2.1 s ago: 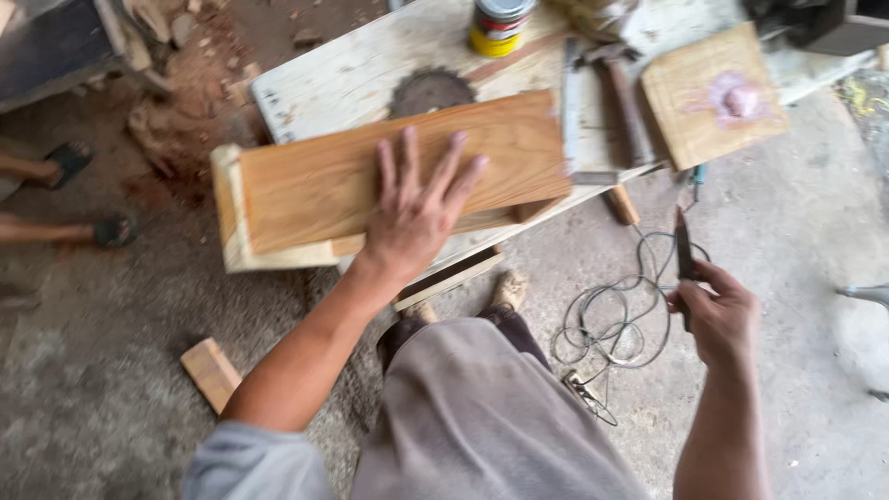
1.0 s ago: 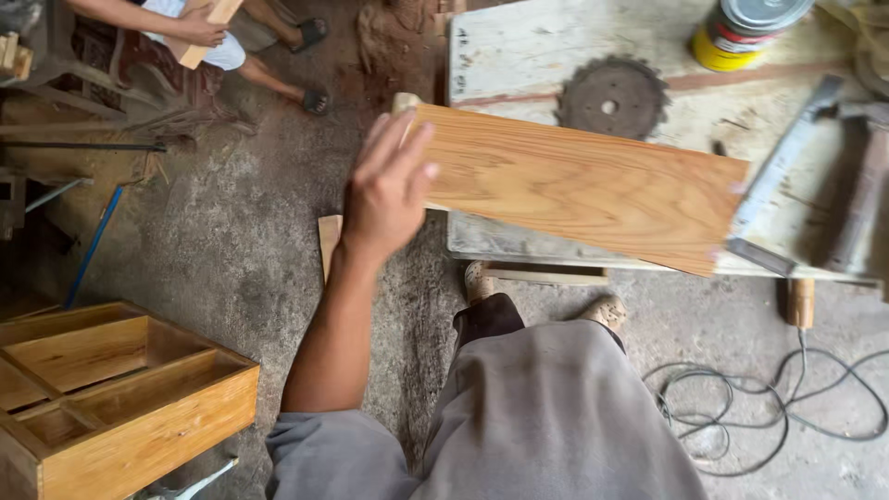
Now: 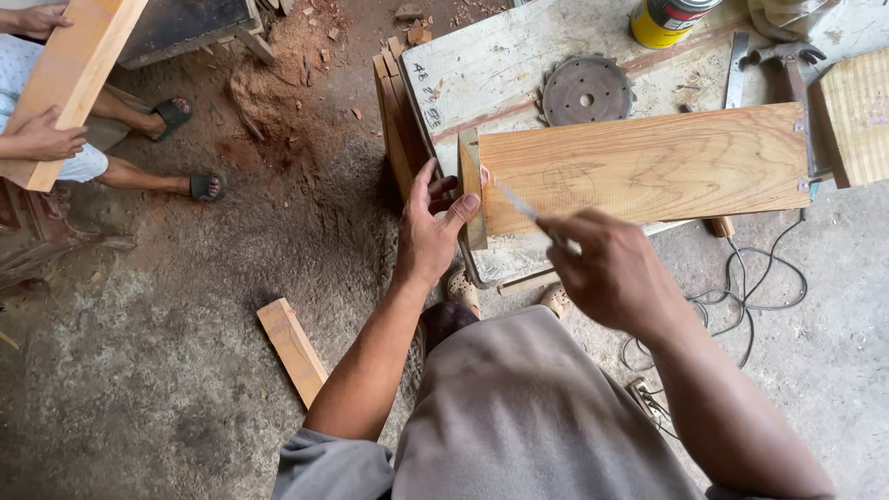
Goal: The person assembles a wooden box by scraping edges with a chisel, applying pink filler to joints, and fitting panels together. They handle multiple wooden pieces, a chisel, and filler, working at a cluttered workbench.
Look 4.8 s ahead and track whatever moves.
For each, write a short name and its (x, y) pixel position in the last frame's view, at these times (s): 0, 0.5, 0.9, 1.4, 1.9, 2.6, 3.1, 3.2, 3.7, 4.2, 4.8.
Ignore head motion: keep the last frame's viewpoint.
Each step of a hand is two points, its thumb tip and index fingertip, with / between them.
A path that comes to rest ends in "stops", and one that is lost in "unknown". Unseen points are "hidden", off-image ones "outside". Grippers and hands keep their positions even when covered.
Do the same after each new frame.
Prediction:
pointed metal knife: (535, 215) (514, 212) (503, 189) (509, 235) (515, 256) (521, 237) (506, 253) (511, 261) (517, 198) (500, 199) (527, 166)
right hand: (537, 251)/(528, 230) (534, 230)/(520, 208) (527, 218)/(514, 197) (534, 269)/(520, 253) (526, 290)/(518, 266) (556, 280)/(533, 249) (544, 292)/(513, 251) (542, 298)/(516, 257) (537, 252)/(521, 204) (526, 256)/(504, 211) (554, 172)/(530, 156)

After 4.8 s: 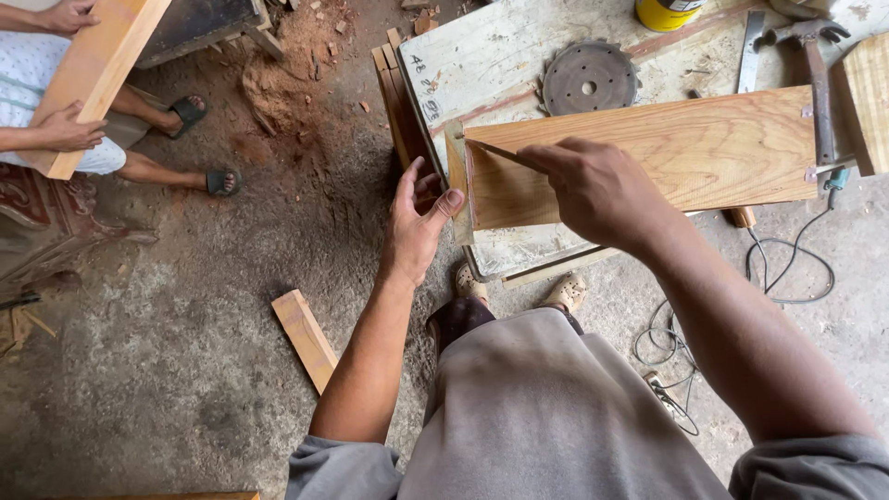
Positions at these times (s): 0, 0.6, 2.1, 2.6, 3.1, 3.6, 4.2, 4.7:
wooden box frame: (635, 161) (633, 161) (628, 150) (615, 170) (740, 174) (729, 179) (716, 185) (720, 187)
pointed metal knife: (517, 158) (526, 202) (516, 201) (592, 281) (693, 330) (611, 272) (588, 262) (569, 253)
left hand: (457, 197)/(419, 158) (455, 196)/(416, 161) (451, 193)/(412, 156) (472, 201)/(413, 145) (693, 183)/(691, 113) (709, 167)/(724, 116) (732, 181)/(729, 138) (728, 182)/(738, 136)
right hand: (544, 165)/(520, 148) (568, 186)/(532, 188) (561, 210)/(533, 193) (626, 315)/(613, 287) (706, 349)/(698, 337) (624, 289)/(613, 275) (586, 274)/(570, 261) (583, 277)/(571, 264)

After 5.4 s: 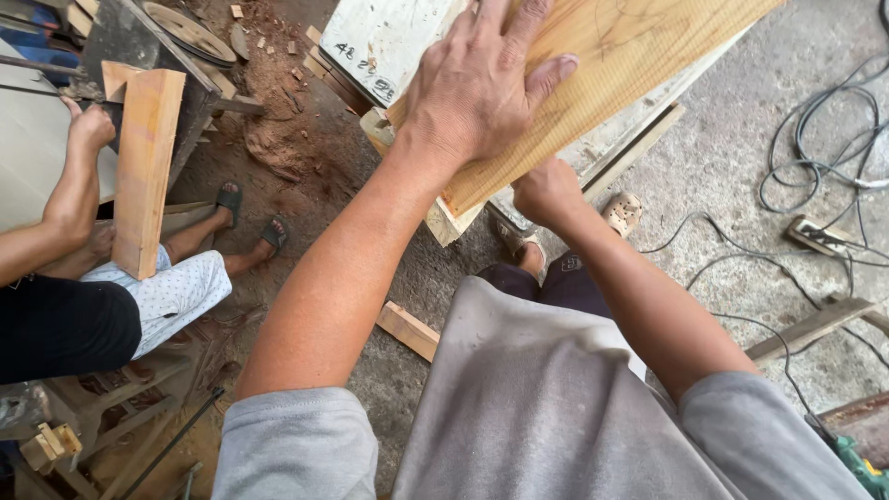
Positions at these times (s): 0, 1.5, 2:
wooden box frame: (572, 58) (554, 77) (549, 75)
left hand: (565, 62)/outside (554, 67)/(531, 1) (552, 59)/(521, 12)
right hand: (519, 182)/(513, 181) (528, 176)/(498, 162) (544, 192)/(520, 183)

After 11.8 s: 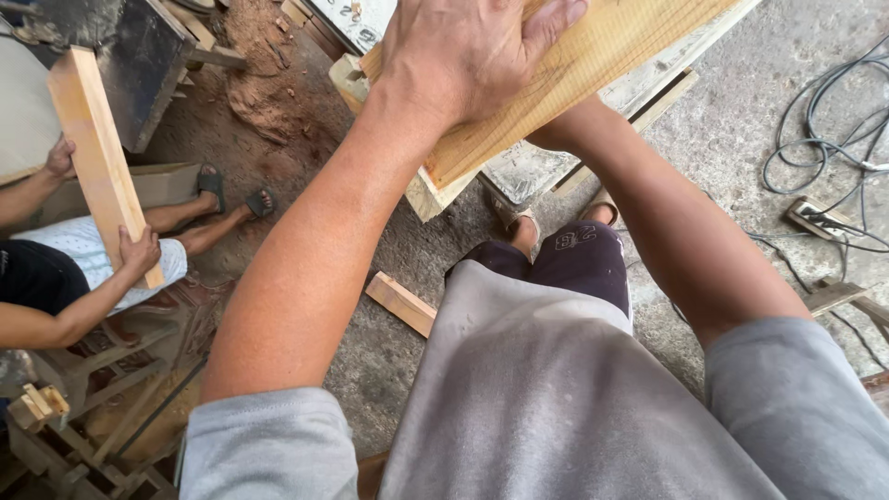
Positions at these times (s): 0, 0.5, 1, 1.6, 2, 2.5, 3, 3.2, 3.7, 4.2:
wooden box frame: hidden hidden (545, 45) (591, 31) (571, 34) (557, 15) (584, 13) outside (510, 3) outside
pointed metal knife: hidden hidden (535, 146) (625, 249) (811, 212) outside outside outside outside outside
right hand: (505, 98)/(484, 85) (514, 81)/(486, 67) (557, 146)/(527, 138) (638, 259)/(631, 243) (810, 225)/(811, 202) outside outside outside outside outside

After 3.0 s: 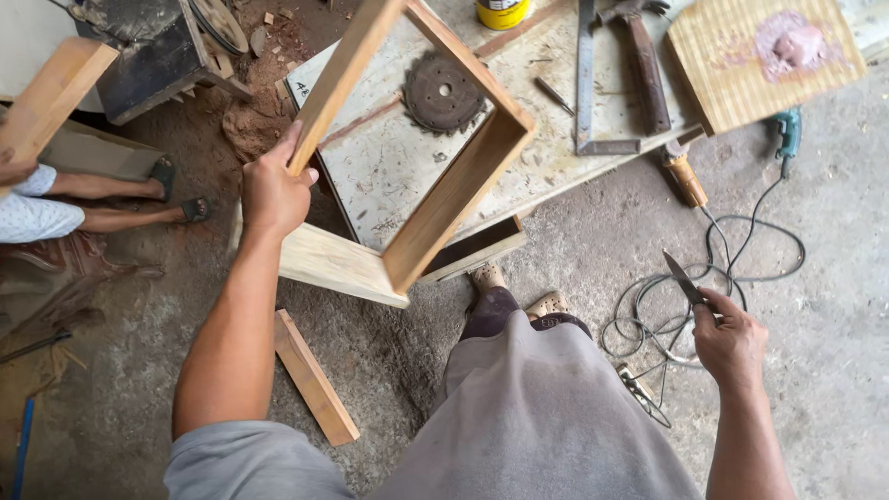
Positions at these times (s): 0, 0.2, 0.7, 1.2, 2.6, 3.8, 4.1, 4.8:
wooden box frame: (389, 160) (390, 150) (373, 143) (376, 136) (371, 143) (363, 165) (364, 154) (302, 131)
pointed metal knife: (689, 287) (706, 261) (703, 144) (690, 99) (641, 104) stops
metal try square: (585, 76) (585, 76) (585, 76) (585, 76) (400, 117) (355, 206) (348, 199) (293, 194)
left hand: (316, 177)/(299, 126) (318, 182)/(302, 151) (346, 199)/(335, 193) (356, 199)/(346, 195) (357, 234)/(356, 227) (356, 240)/(356, 237) (359, 240)/(357, 235) (353, 250)/(360, 214)
right hand: (702, 306)/(704, 290) (712, 282)/(719, 270) (707, 161)/(707, 156) (689, 123)/(688, 125) (434, 197)/(424, 193) (401, 245)/(394, 255) (396, 241)/(387, 249) (397, 244)/(386, 250)

